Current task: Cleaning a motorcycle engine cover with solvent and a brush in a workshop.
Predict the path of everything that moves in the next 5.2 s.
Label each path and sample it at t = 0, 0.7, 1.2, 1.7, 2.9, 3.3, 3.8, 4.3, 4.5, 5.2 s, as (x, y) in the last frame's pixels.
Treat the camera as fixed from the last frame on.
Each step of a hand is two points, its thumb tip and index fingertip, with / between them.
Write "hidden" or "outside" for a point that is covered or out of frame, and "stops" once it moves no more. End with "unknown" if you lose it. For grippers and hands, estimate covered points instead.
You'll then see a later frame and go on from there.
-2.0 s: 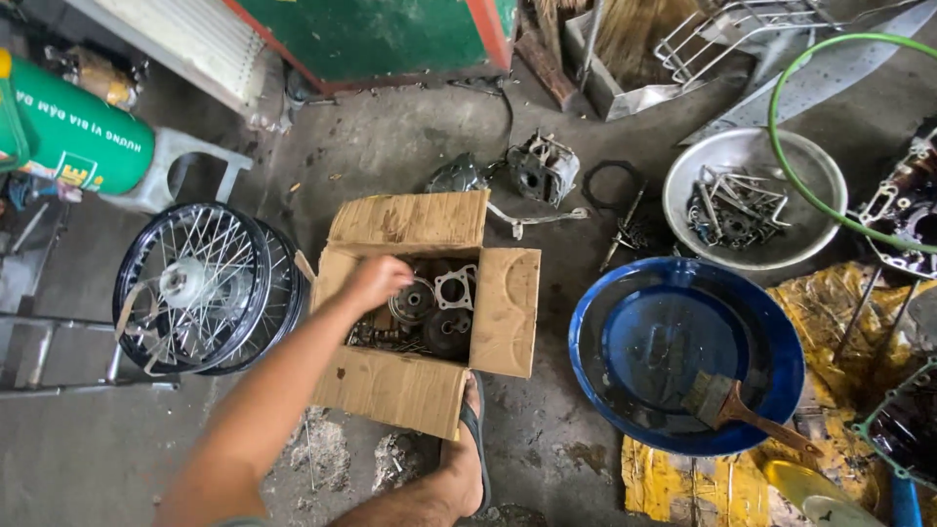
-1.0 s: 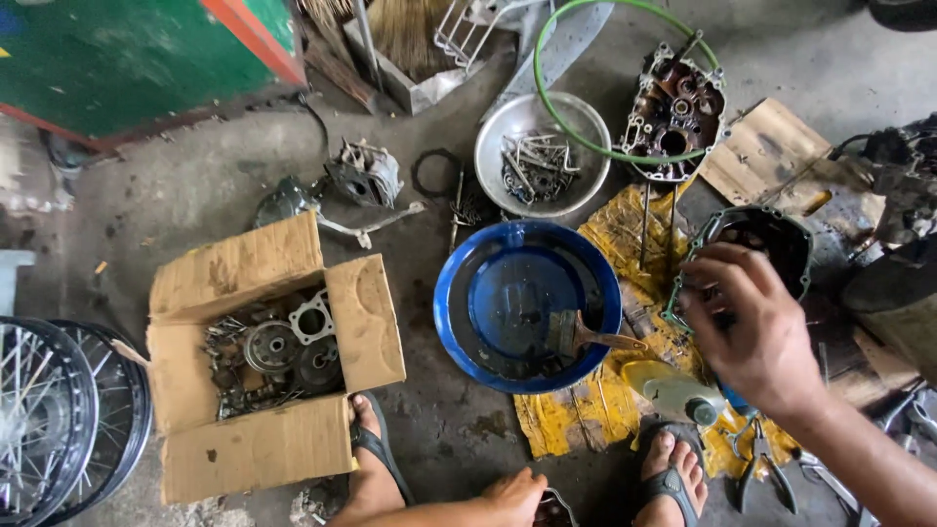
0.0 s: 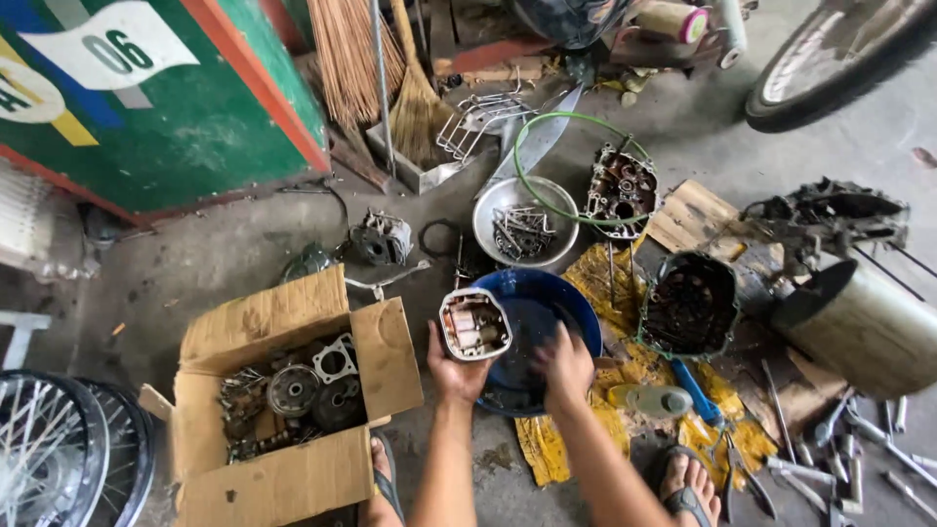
small silver engine cover: (474, 325) (448, 302) (456, 290) (484, 295) (494, 298) (485, 307) (481, 285) (465, 289) (464, 285) (491, 278)
wooden-handled paintbrush: (541, 345) (502, 330) (504, 327) (490, 298) (501, 306) (505, 305) (519, 306) (492, 362) (514, 324) (493, 318)
left hand: (430, 319)/(465, 300) (405, 321)/(427, 301) (409, 313)/(439, 286) (443, 312)/(473, 300) (450, 312)/(483, 302) (450, 320)/(475, 313) (442, 305)/(455, 277) (412, 319)/(446, 280) (430, 317)/(443, 280) (462, 317)/(474, 279)
right hand: (560, 331)/(553, 336) (491, 332)/(497, 336) (487, 332)/(494, 335) (481, 311)/(476, 296) (489, 312)/(488, 302) (493, 306)/(492, 299) (511, 307)/(511, 304) (484, 374)/(482, 366) (500, 331)/(499, 332) (483, 331)/(476, 322)

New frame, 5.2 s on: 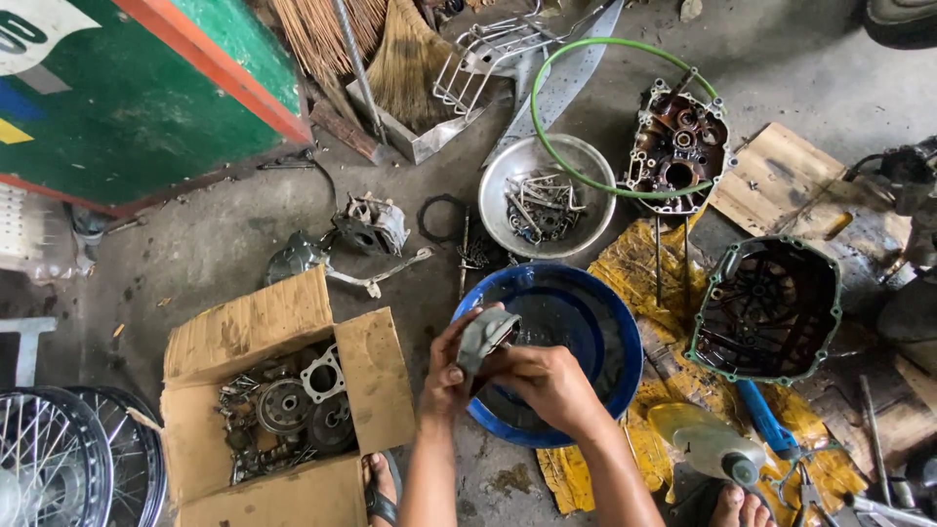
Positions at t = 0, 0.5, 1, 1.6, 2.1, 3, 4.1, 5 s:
small silver engine cover: (486, 344) (476, 338) (489, 336) (482, 337) (492, 355) (469, 352) (490, 363) (487, 363)
wooden-handled paintbrush: (502, 372) (492, 375) (520, 359) (531, 376) (530, 352) (533, 382) (541, 350) (518, 347)
left hand: (459, 373)/(481, 305) (451, 369)/(471, 298) (481, 350)/(472, 300) (463, 348)/(461, 298) (493, 366)/(490, 313) (420, 342)/(465, 318) (458, 340)/(485, 338) (450, 344)/(475, 338)
right hand: (492, 380)/(483, 368) (492, 380)/(481, 370) (512, 366)/(503, 348) (527, 372)/(525, 366) (519, 349)/(516, 341) (517, 380)/(527, 377) (541, 349)/(536, 335) (524, 353)/(518, 339)

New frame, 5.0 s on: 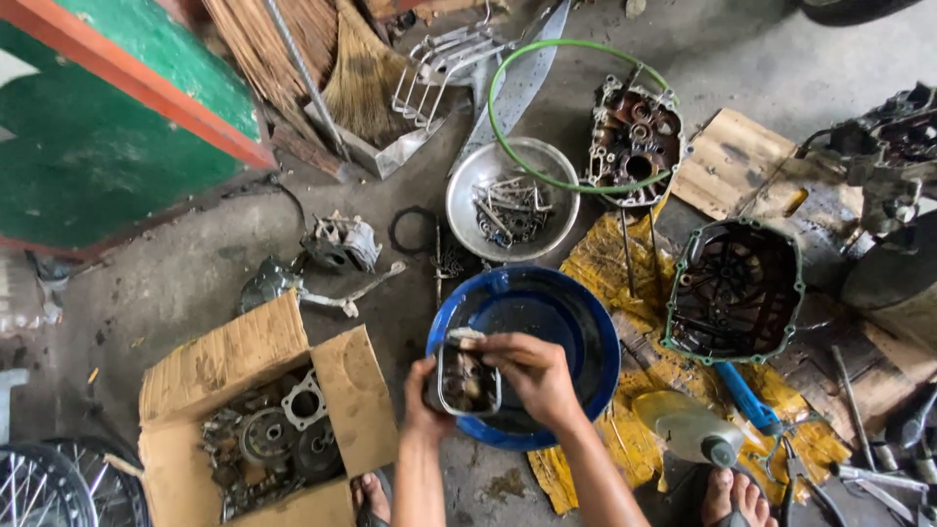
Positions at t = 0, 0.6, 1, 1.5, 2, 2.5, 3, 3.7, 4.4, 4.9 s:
small silver engine cover: (466, 375) (445, 376) (454, 378) (468, 374) (463, 369) (459, 365) (457, 368) (453, 362) (468, 373) (462, 358)
wooden-handled paintbrush: (490, 356) (517, 368) (521, 361) (487, 361) (481, 361) (473, 369) (476, 361) (540, 353) (502, 362) (516, 373)
left hand: (427, 359)/(453, 350) (402, 369)/(439, 336) (408, 368)/(440, 349) (429, 349)/(470, 339) (429, 345)/(464, 342) (424, 362)/(457, 331) (423, 364)/(448, 322) (441, 379)/(433, 321) (474, 385)/(465, 327) (467, 376)/(449, 315)
right hand: (497, 361)/(490, 347) (504, 369)/(505, 370) (506, 359)/(511, 361) (478, 370)/(477, 356) (476, 369)/(475, 358) (467, 371)/(467, 360) (472, 364)/(474, 360) (522, 343)/(528, 353) (492, 358)/(491, 350) (504, 356)/(507, 351)

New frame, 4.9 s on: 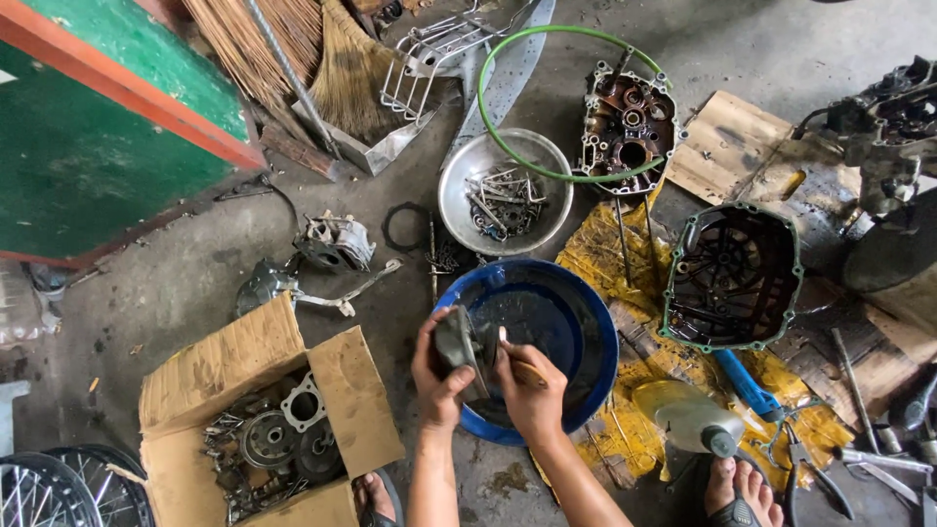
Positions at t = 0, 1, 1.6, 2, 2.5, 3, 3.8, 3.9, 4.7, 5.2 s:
small silver engine cover: (460, 353) (469, 362) (465, 370) (474, 380) (472, 369) (470, 366) (463, 371) (464, 367) (435, 374) (460, 365)
wooden-handled paintbrush: (514, 367) (545, 348) (508, 349) (487, 359) (499, 360) (482, 358) (485, 363) (481, 358) (504, 392) (473, 387)
left hand: (465, 371)/(447, 310) (446, 368)/(453, 321) (424, 347)/(465, 339) (443, 367)/(476, 351) (433, 366)/(472, 346) (444, 361)/(467, 346) (440, 361)/(457, 336) (444, 365)/(456, 331) (383, 394)/(428, 326) (419, 374)/(454, 331)
right hand: (502, 351)/(505, 346) (529, 335)/(532, 339) (505, 354)/(502, 341) (478, 358)/(479, 348) (483, 353)/(484, 355) (476, 352)/(482, 354) (479, 369)/(473, 354) (480, 371)/(473, 355) (496, 402)/(492, 390) (475, 399)/(465, 385)

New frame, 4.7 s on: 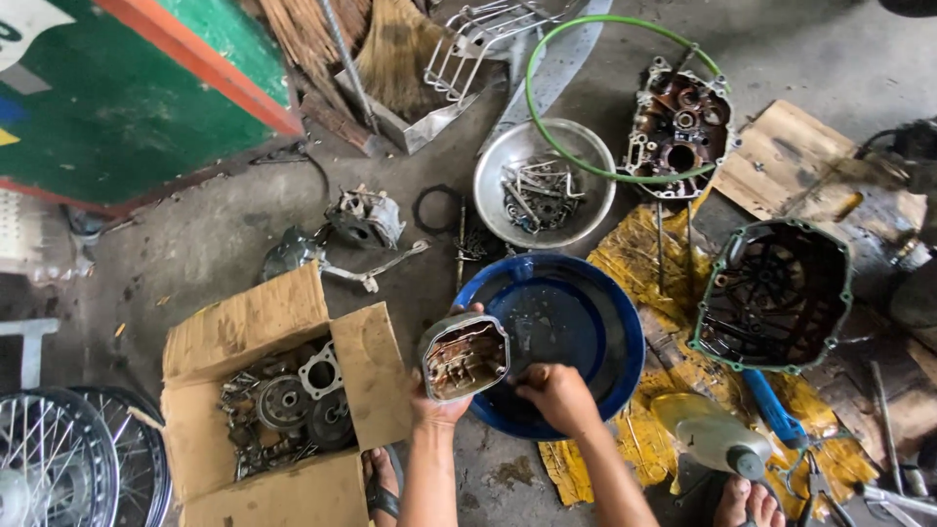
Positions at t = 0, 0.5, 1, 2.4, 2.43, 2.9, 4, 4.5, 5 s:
small silver engine cover: (464, 356) (488, 349) (474, 329) (517, 336) (517, 334) (507, 341) (521, 347) (511, 346) (499, 330)
wooden-handled paintbrush: (527, 379) (502, 372) (556, 347) (564, 344) (568, 343) (564, 354) (560, 333) (561, 350) (552, 360)
left hand: (412, 371)/(458, 307) (447, 355)/(482, 314) (440, 331)/(465, 314) (482, 324)/(477, 316) (490, 324)/(475, 317) (489, 334)/(497, 327) (500, 328)/(508, 341) (473, 329)/(494, 337) (463, 319)/(481, 318)
right hand: (518, 388)/(515, 377) (503, 384)/(493, 369) (542, 351)/(540, 346) (557, 334)/(552, 318) (555, 332)/(549, 315) (562, 335)/(551, 344) (551, 329)/(550, 326) (551, 338)/(552, 335) (544, 350)/(546, 345)

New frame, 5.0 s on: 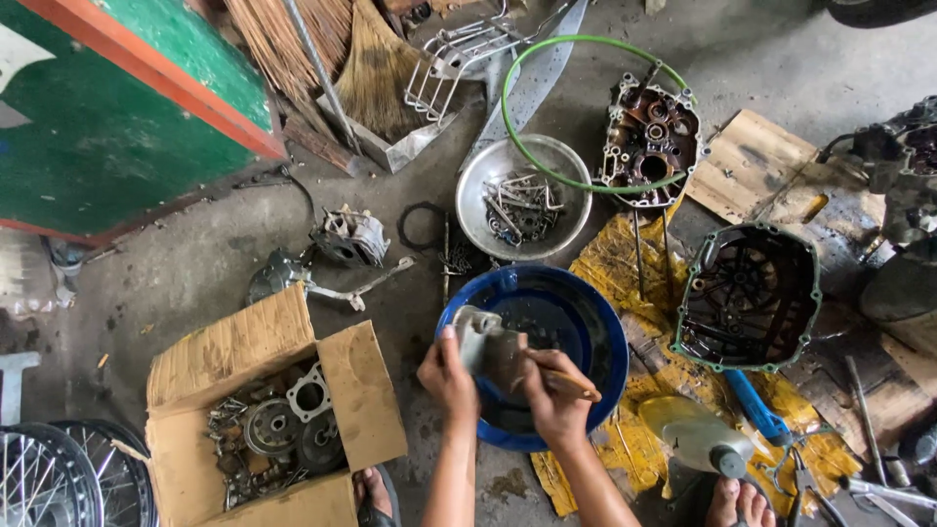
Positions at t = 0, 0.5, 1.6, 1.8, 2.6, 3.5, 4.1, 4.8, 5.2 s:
small silver engine cover: (480, 341) (501, 366) (482, 343) (482, 334) (489, 335) (495, 361) (487, 347) (483, 362) (498, 364)
wooden-handled paintbrush: (533, 369) (535, 344) (554, 361) (504, 379) (544, 367) (587, 347) (569, 394) (579, 418) (579, 418)
clear plastic solvent bottle: (697, 435) (697, 435) (697, 435) (697, 435) (697, 435) (697, 435) (697, 435) (701, 422) (723, 373)
left hand: (444, 332)/(462, 330) (478, 360)/(484, 372) (447, 349)/(464, 329) (442, 342)/(476, 324) (443, 339)/(482, 321) (448, 338)/(473, 332) (434, 344)/(461, 323) (431, 366)/(459, 329) (438, 361)/(488, 316)
right hand: (525, 360)/(527, 354) (534, 334)/(533, 341) (546, 349)/(545, 359) (501, 369)/(505, 370) (530, 355)/(531, 358) (572, 331)/(574, 335) (589, 353)/(620, 349) (681, 399)/(701, 395) (731, 344)/(708, 342)

